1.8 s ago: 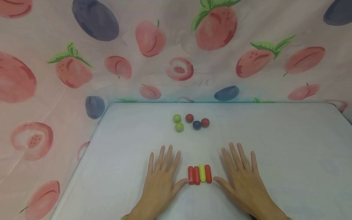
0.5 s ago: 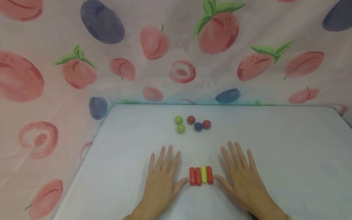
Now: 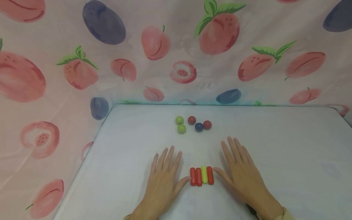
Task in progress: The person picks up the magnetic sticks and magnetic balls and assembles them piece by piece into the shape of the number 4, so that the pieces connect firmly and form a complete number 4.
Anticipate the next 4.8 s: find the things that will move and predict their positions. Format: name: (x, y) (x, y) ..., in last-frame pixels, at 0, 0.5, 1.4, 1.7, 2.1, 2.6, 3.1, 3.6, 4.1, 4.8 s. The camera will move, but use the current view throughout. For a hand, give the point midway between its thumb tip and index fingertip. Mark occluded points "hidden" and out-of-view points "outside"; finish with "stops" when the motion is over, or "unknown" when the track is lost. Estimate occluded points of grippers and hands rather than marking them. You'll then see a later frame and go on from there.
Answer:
left hand: (186, 165) (188, 166) (193, 170) (194, 171) (195, 172) (195, 172) (196, 173) (197, 174) (197, 176) (196, 177)
right hand: (218, 157) (216, 151) (214, 143) (213, 140) (209, 135) (208, 130) stops

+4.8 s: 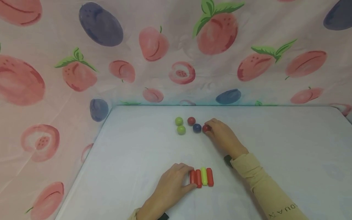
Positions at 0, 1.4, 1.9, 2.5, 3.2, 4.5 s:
red magnetic ball: (206, 129) (208, 134) (209, 135) (210, 138) (212, 141) (208, 144)
red magnetic stick: (193, 177) (186, 171) (184, 168) (183, 163) (186, 156) (190, 151)
left hand: (196, 179) (190, 172) (187, 168) (186, 163) (189, 156) (193, 150)
right hand: (206, 130) (209, 136) (209, 137) (211, 140) (212, 143) (208, 146)

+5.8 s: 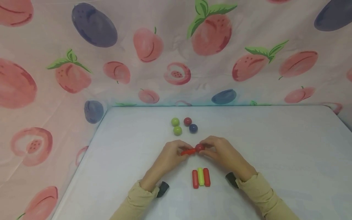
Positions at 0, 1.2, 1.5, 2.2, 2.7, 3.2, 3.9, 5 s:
left hand: (191, 152) (190, 151) (189, 151) (183, 142) (180, 135) (180, 131) (181, 131) (180, 137)

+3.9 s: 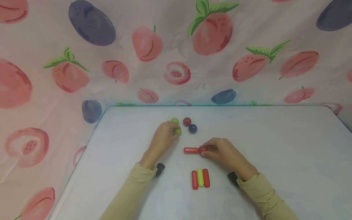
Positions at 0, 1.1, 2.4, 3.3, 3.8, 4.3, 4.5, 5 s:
green magnetic ball: (177, 131) (176, 137) (177, 144) (178, 146) (179, 146) (178, 148) stops
left hand: (180, 132) (180, 137) (182, 143) (183, 146) (183, 146) (183, 147) (183, 147) (184, 149)
right hand: (203, 152) (203, 151) (201, 149) (202, 149) (202, 149) (204, 150) (206, 150) (205, 160)

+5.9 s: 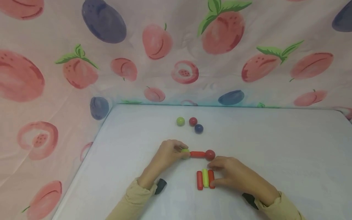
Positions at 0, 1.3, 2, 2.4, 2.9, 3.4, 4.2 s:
red magnetic stick: (212, 178) (212, 178) (212, 170) (210, 163) (204, 154) (200, 150) (194, 146)
right hand: (208, 177) (210, 181) (209, 171) (208, 165) (203, 158) (198, 151) (193, 147)

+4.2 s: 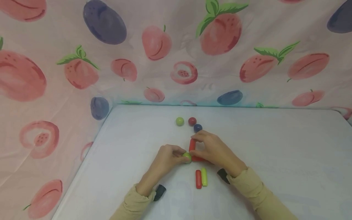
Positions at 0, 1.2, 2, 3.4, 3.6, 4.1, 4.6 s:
right hand: (192, 146) (189, 146) (188, 146) (191, 148) (192, 150) (195, 158) (199, 165)

